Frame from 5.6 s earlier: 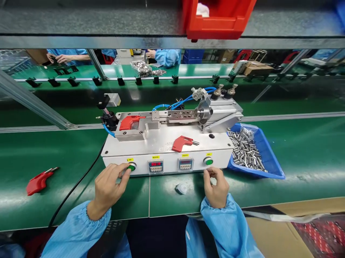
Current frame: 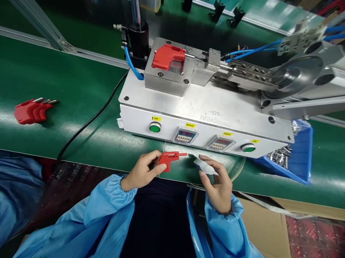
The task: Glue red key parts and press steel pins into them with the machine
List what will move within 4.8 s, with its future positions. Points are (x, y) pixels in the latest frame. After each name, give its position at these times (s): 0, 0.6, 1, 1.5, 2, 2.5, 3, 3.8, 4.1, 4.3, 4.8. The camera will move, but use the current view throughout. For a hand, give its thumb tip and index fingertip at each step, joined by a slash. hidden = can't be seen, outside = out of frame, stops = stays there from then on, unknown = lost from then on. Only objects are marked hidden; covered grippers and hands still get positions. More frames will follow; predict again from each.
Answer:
white glue bottle: (206, 167) (206, 178) (205, 178) (205, 178) (207, 174) (204, 174) (201, 178) (210, 174) stops
right hand: (200, 168)/(202, 161) (198, 176)/(199, 174) (198, 174)/(199, 174) (198, 175)/(198, 173) (201, 172)/(201, 168) (198, 172)/(198, 167) (195, 173)/(194, 172) (228, 179)/(227, 169) (280, 142)/(281, 145) (268, 138)/(270, 142) (334, 151)/(330, 149)

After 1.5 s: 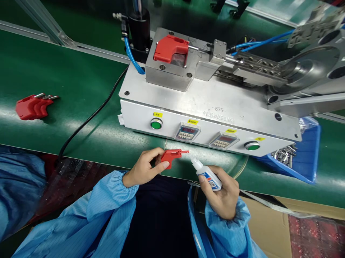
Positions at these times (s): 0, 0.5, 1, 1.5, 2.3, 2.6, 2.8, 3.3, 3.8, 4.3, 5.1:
red plastic key part: (170, 48) (170, 48) (170, 48) (170, 48) (170, 48) (170, 48) (170, 48) (170, 48) (170, 48) (170, 48) (177, 44)
red plastic key part: (171, 157) (170, 157) (168, 159) (169, 157) (164, 160) (167, 160) (168, 160) (167, 160) (173, 155) (174, 157) (175, 153)
steel pin: hidden hidden hidden hidden hidden hidden hidden outside (262, 48) (201, 41) hidden
left hand: (170, 162)/(167, 162) (170, 161)/(167, 161) (169, 163)/(167, 162) (170, 161)/(169, 158) (166, 163)/(164, 159) (169, 165)/(167, 160) (168, 164)/(167, 158) (167, 162)/(168, 158) (172, 159)/(171, 159) (172, 161)/(169, 161) (171, 157)/(174, 148)
right hand: (200, 172)/(200, 171) (203, 170)/(203, 166) (199, 170)/(200, 165) (196, 171)/(196, 170) (230, 178)/(230, 167) (286, 140)/(286, 144) (273, 136)/(275, 140) outside/(340, 147) (271, 40)/(256, 60) (211, 36)/(201, 44) (189, 31)/(187, 33)

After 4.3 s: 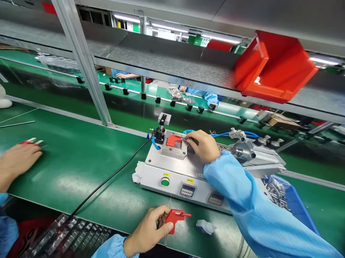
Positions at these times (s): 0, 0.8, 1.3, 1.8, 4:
red plastic key part: (173, 140) (174, 139) (209, 174) (212, 175) (207, 178)
red plastic key part: (174, 219) (174, 214) (169, 215) (176, 145) (172, 145)
left hand: (172, 222)/(169, 223) (172, 217)/(173, 208) (170, 216)/(171, 206) (174, 147)/(177, 142) (162, 178)/(163, 180)
right hand: (189, 138)/(185, 140) (179, 135)/(178, 136) (216, 170)/(212, 170) (221, 176)/(216, 169) (238, 200)/(240, 200)

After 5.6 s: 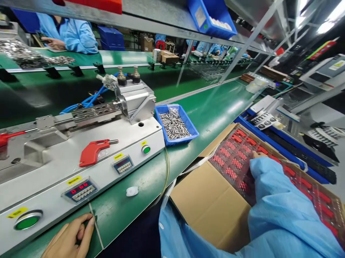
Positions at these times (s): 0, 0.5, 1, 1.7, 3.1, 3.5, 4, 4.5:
white glue bottle: (132, 191) (132, 191) (132, 191) (132, 191) (125, 192) (125, 192) (123, 193) (125, 191)
red plastic key part: hidden hidden (236, 137) (92, 213) (88, 215) stops

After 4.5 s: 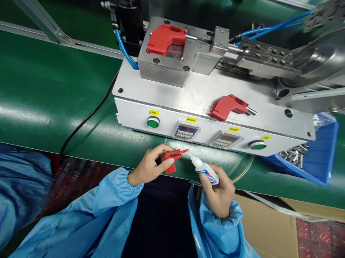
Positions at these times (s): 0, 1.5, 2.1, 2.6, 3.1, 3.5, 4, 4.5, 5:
white glue bottle: (206, 171) (211, 165) stops
red plastic key part: (164, 38) (164, 38) (164, 38) (164, 38) (169, 33) hidden (251, 105) stops
red plastic key part: (171, 160) (175, 165) (179, 164) (178, 162) (176, 161) (172, 157) (157, 150) (195, 9) (189, 17)
steel pin: hidden hidden outside (205, 25) hidden hidden hidden hidden hidden
left hand: (175, 158)/(175, 155) (176, 163)/(176, 158) (181, 161)/(181, 161) (180, 159)/(180, 158) (176, 157)/(179, 156) (170, 153)/(175, 144) (158, 147)/(163, 131) (185, 13)/outside (179, 24)/(178, 22)

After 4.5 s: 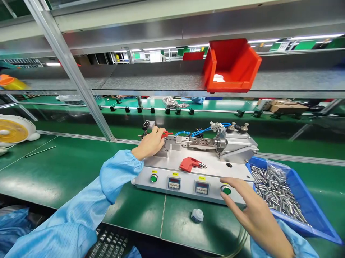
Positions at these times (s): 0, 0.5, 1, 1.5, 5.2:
red plastic key part: (164, 135) (163, 136) (161, 139) (157, 143) (157, 143)
left hand: (161, 136)/(164, 132) (160, 138)/(160, 136) (159, 140)/(159, 141) (155, 176)/(154, 177) outside
right hand: (224, 190)/(220, 179) (219, 188)/(214, 177) (221, 186)/(216, 178) (224, 187)/(221, 186) (211, 219)/(211, 228)

